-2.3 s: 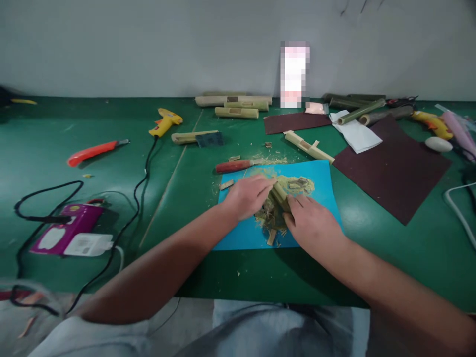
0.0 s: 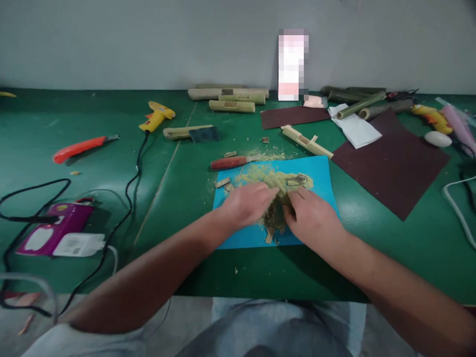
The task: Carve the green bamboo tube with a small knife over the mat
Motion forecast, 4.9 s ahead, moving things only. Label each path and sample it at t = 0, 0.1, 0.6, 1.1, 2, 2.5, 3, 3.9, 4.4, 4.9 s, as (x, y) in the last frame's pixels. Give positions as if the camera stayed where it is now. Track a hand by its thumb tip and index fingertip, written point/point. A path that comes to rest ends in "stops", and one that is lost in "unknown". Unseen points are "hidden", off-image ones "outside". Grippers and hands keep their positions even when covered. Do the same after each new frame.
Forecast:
small thin knife: (273, 193) (268, 181) (267, 181) (272, 193) (267, 180) (267, 180) (273, 193) (272, 187) (276, 196) (274, 196)

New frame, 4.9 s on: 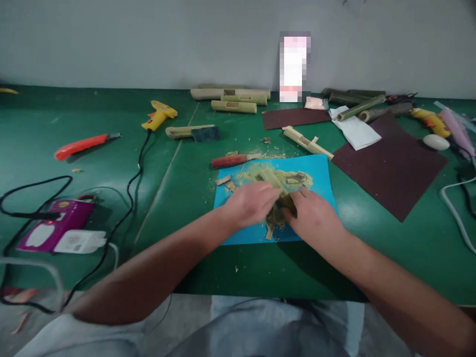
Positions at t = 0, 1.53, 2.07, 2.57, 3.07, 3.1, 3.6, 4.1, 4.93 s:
small thin knife: (274, 197) (269, 183) (273, 191) (277, 196) (280, 202) (280, 202) (275, 196) (268, 183) (269, 187)

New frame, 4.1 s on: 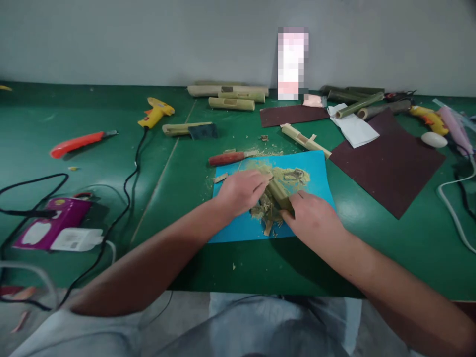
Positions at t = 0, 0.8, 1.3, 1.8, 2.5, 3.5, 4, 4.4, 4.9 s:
small thin knife: (264, 181) (265, 186) (273, 201) (265, 190) (270, 195) (267, 190) (255, 176) (265, 188) (253, 175)
left hand: (273, 195)/(275, 193) (273, 196)/(276, 194) (274, 200)/(275, 200) (267, 188)/(273, 185) (270, 193)/(275, 188) (268, 188)/(273, 184) (266, 186)/(271, 182) stops

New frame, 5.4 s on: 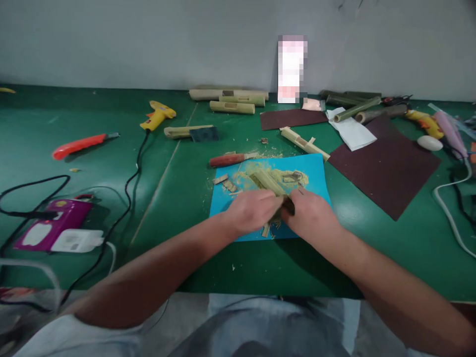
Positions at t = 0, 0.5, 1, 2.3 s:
small thin knife: (254, 175) (255, 177) (269, 190) (260, 178)

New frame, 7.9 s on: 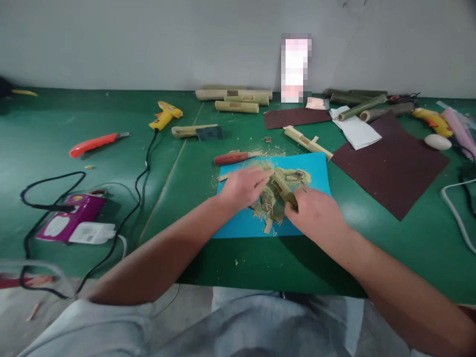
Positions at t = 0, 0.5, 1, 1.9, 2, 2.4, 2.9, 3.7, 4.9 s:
small thin knife: (264, 178) (257, 173) (259, 175) (257, 173) (257, 173) (258, 180) (258, 177) (267, 188) (264, 190)
left hand: (271, 187)/(277, 181) (266, 179)/(273, 175) (267, 180)/(274, 176) (263, 173)/(270, 170) (262, 172)/(269, 168) (263, 180)/(270, 176) stops

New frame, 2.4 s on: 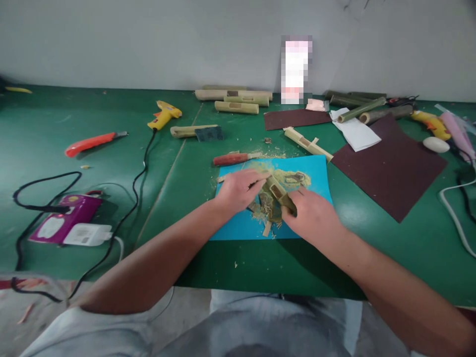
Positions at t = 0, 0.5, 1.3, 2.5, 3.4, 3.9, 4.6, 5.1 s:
small thin knife: (259, 180) (258, 177) (267, 188) (265, 190) (264, 179) (264, 187) stops

